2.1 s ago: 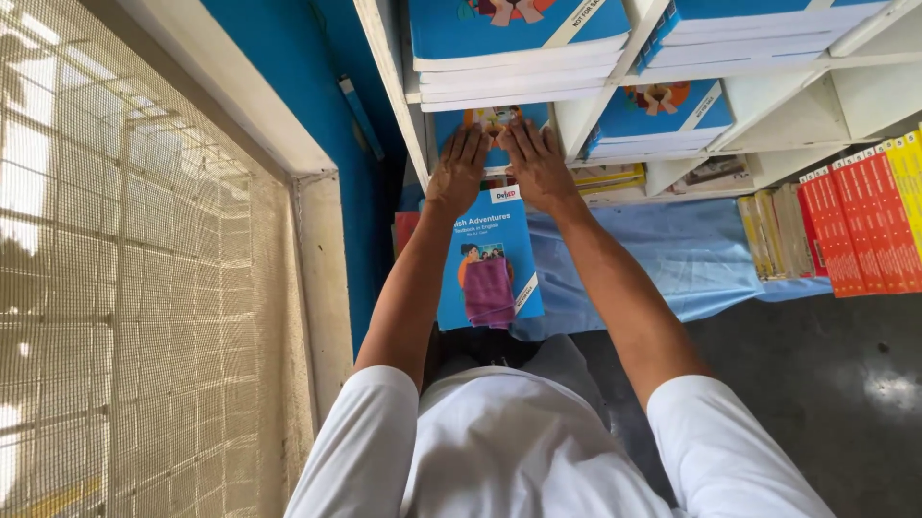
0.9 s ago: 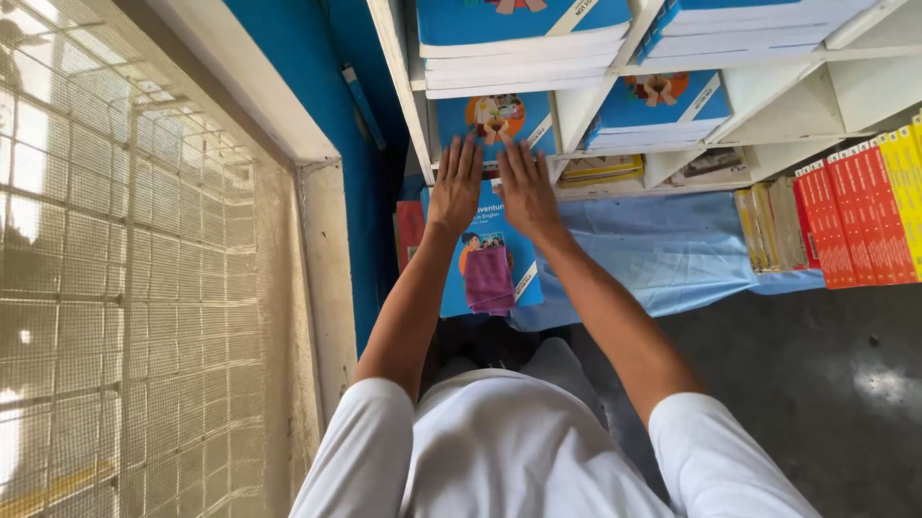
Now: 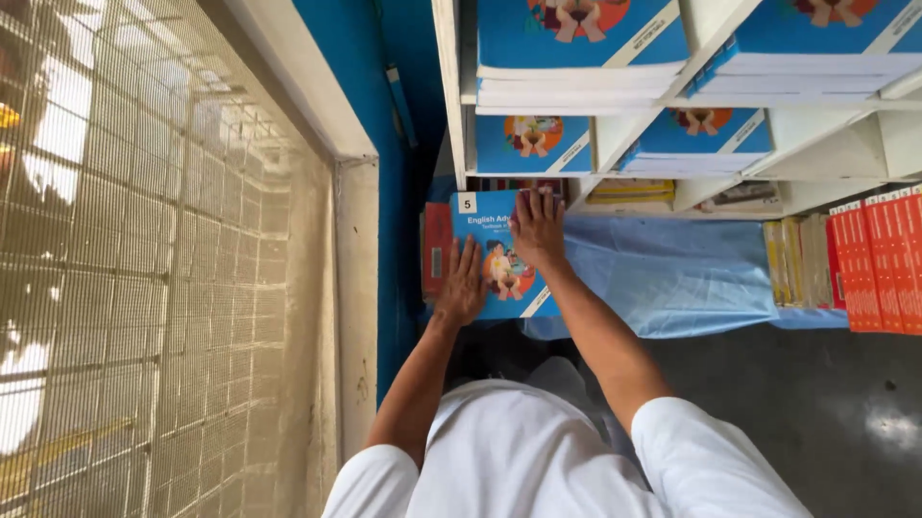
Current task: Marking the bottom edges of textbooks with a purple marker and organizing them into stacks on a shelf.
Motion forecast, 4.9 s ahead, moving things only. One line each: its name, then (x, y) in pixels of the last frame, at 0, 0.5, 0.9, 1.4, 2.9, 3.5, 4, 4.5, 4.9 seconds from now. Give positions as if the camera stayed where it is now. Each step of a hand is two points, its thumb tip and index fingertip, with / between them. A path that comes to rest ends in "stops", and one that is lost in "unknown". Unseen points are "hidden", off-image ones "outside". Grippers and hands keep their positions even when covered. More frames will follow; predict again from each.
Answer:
purple cloth: (533, 213) (531, 232) (507, 282) (522, 216) (516, 257) (514, 306) (500, 286) (517, 265) (523, 326)
left hand: (488, 283)/(475, 250) (491, 289)/(477, 246) (486, 284)/(477, 248) (468, 265)/(453, 253) (489, 277)/(485, 244) (489, 276)/(478, 243) (485, 269)/(475, 240) (488, 353)/(480, 295) (469, 324)/(483, 299)
right hand: (509, 226)/(518, 196) (507, 242)/(517, 208) (493, 296)/(500, 265) (500, 229)/(509, 200) (496, 272)/(500, 239) (495, 317)/(499, 280) (480, 301)/(484, 264) (497, 278)/(506, 239) (514, 325)/(508, 301)

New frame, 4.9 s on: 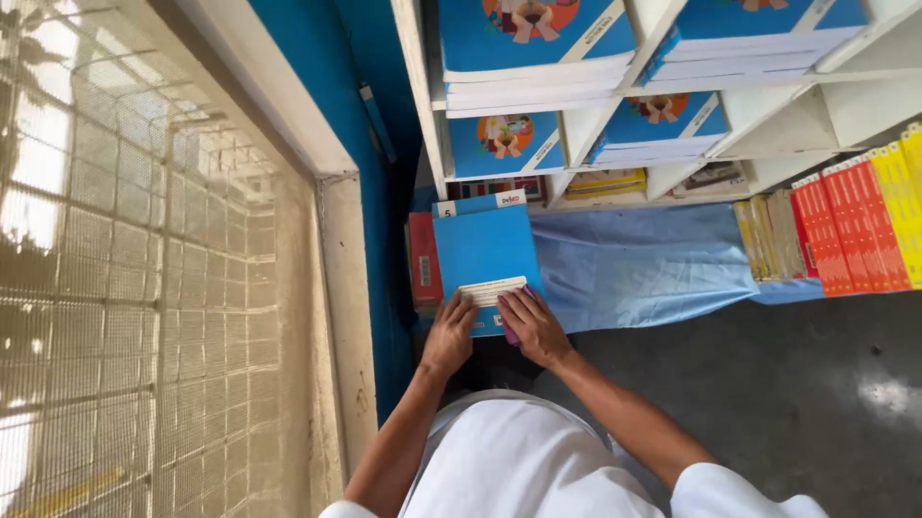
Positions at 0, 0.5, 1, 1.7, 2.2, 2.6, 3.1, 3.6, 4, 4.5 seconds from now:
purple cloth: (516, 325) (504, 247) (531, 233) (452, 244) (503, 245) (574, 217) (455, 232) (535, 210) (541, 250) (552, 264)
blue English textbook: (487, 270) (487, 260) (487, 255) (502, 246) (484, 242) (494, 240) (507, 235) (475, 235) (477, 245) (493, 269)
left hand: (463, 328)/(475, 302) (469, 241)/(460, 228) (468, 243)/(454, 234) (441, 254)/(408, 218) (436, 249)/(437, 240) (438, 246)/(438, 241) (454, 246)/(442, 218) (434, 245)/(432, 231) (435, 240)/(434, 222) (483, 357)/(496, 293)
right hand: (507, 325)/(499, 301) (491, 233)/(490, 207) (509, 243)/(506, 213) (449, 246)/(440, 213) (503, 239)/(489, 214) (561, 218)/(558, 200) (444, 241)/(446, 209) (523, 202)/(522, 179) (520, 250)/(517, 234) (532, 265)/(532, 266)

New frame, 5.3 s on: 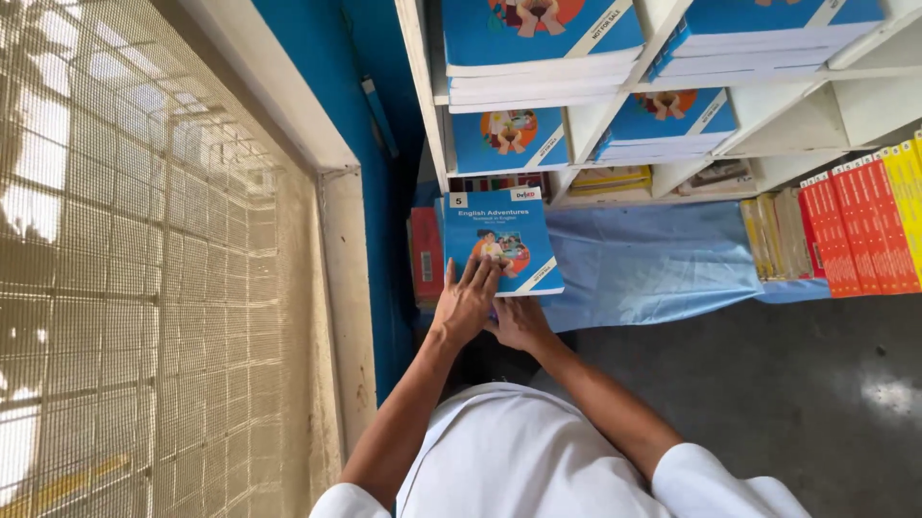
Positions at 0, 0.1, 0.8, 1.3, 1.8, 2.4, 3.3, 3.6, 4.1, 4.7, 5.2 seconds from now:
purple cloth: (494, 312) (497, 315) (499, 290) (499, 290) (499, 290) (499, 290) (499, 290) (498, 277) (515, 207) (509, 208) (505, 206)
blue English textbook: (498, 245) (498, 247) (495, 240) (518, 188) (511, 154) (510, 123) stops
left hand: (486, 298)/(495, 267) (485, 297)/(495, 266) (478, 281)/(487, 258) (503, 250)/(512, 219) (502, 223)/(499, 180) (489, 160)/(499, 126) (482, 237)/(476, 198) (477, 262)/(462, 234) stops
right hand: (483, 327)/(493, 279) (483, 324)/(492, 278) (531, 279)/(509, 258) (557, 247)/(535, 221) (535, 198)/(522, 173) (522, 171)/(522, 124) (493, 252)/(500, 213) (482, 312)/(485, 269) (499, 224)/(502, 192) (487, 219)/(495, 188) (483, 216)/(485, 189)

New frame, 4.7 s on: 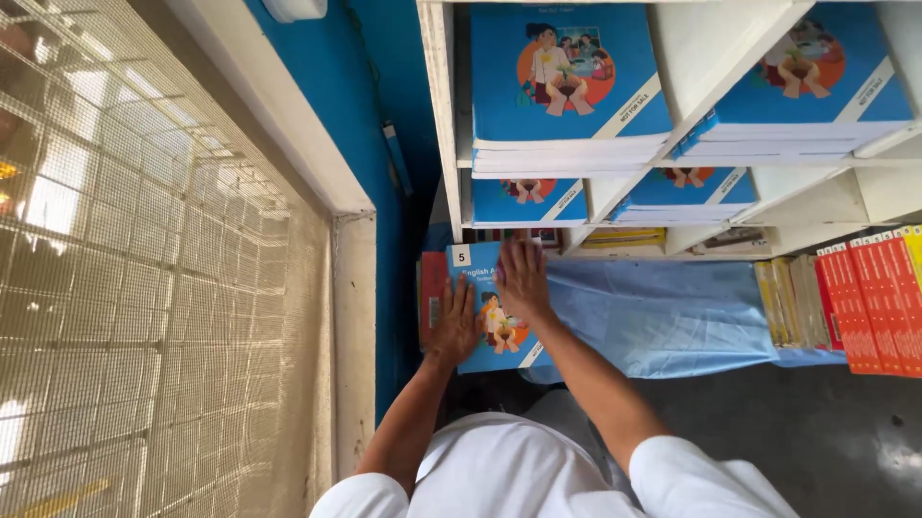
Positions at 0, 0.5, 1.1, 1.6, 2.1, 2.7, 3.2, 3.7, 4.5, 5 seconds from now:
purple cloth: (517, 268) (514, 266) (508, 297) (543, 296) (525, 319) (512, 285) (503, 274) (508, 308) (519, 375) (473, 299)
left hand: (480, 313)/(470, 282) (477, 312)/(469, 282) (467, 297)/(462, 296) (464, 292)/(458, 285) (480, 312)/(470, 282) (481, 311)/(467, 279) (480, 313)/(466, 280) (486, 321)/(467, 287) (463, 369)/(471, 346) (477, 291)/(469, 282)
right hand: (494, 273)/(504, 243) (490, 270)/(493, 244) (480, 304)/(507, 266) (524, 317)/(521, 283) (521, 324)/(520, 293) (493, 296)/(499, 261) (484, 287)/(487, 254) (460, 335)/(454, 296) (519, 367)/(505, 345) (461, 283)/(462, 252)

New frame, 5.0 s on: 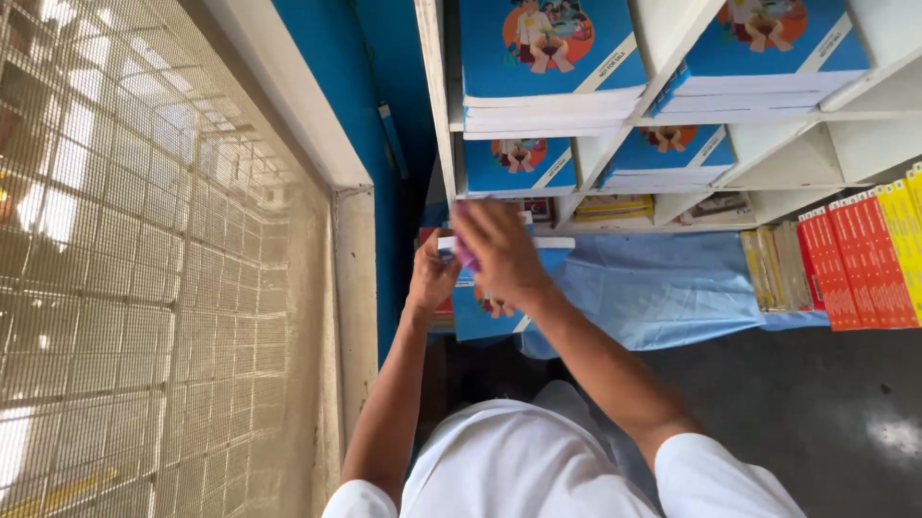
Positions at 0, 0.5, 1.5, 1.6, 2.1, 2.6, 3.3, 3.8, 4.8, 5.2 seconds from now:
purple cloth: (467, 250) (548, 251) (473, 281) (509, 281) (575, 257) (438, 266) (537, 267) (548, 297) (503, 331) (510, 320)
blue English textbook: (504, 260) (493, 263) (501, 271) (492, 274) (492, 265) (498, 246) (484, 257) (487, 283) (497, 273) (492, 271)
left hand: (472, 257)/(465, 248) (471, 252)/(460, 244) (443, 271)/(441, 265) (444, 271)/(444, 266) (446, 263)/(429, 243) (440, 269)/(446, 258) (445, 264)/(446, 253) (460, 267)/(438, 235) (480, 332)/(494, 292) (475, 315)/(488, 290)
right hand: (456, 243)/(456, 212) (540, 251)/(533, 215) (480, 274)/(465, 250) (510, 271)/(498, 248) (554, 253)/(555, 236) (442, 255)/(431, 235) (519, 261)/(524, 245) (529, 301)/(528, 293) (483, 339)/(488, 299) (509, 333)/(508, 300)

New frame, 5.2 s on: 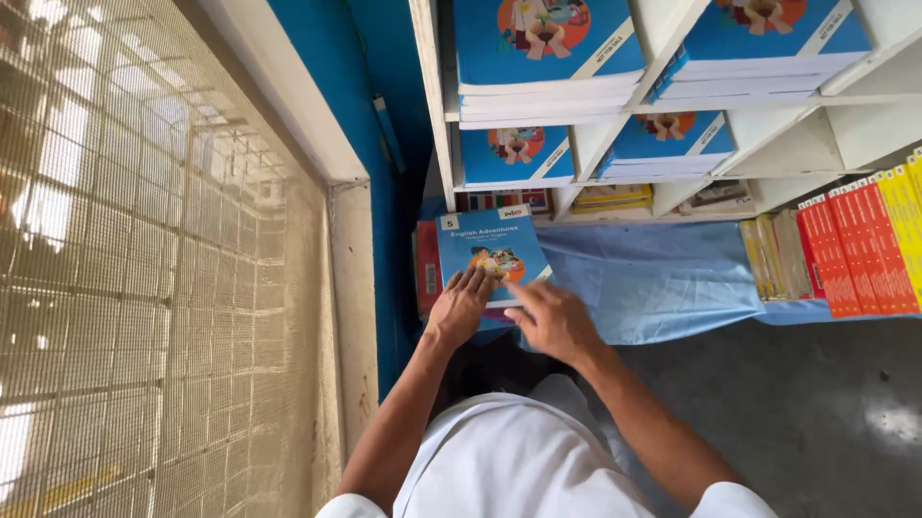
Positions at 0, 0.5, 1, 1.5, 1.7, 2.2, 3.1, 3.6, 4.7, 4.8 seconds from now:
purple cloth: (504, 315) (504, 315) (504, 315) (504, 315) (504, 315) (504, 315) (504, 315) (503, 243) (495, 243) (494, 272)
blue English textbook: (493, 256) (492, 261) (528, 214) (517, 173) (517, 157) (514, 140) stops
left hand: (475, 301)/(488, 276) (476, 293)/(490, 270) (508, 279)/(525, 248) (510, 242)/(508, 192) (503, 213)/(505, 177) (497, 181)/(506, 143) (488, 242)/(490, 207) (479, 277)/(470, 250) stops
right hand: (510, 317)/(509, 285) (526, 294)/(505, 274) (561, 274)/(543, 248) (539, 220)/(527, 195) (529, 220)/(525, 174) (527, 180)/(525, 140) (502, 250)/(510, 211) (492, 271)/(491, 237) (484, 281)/(485, 248) (485, 304)/(486, 269)

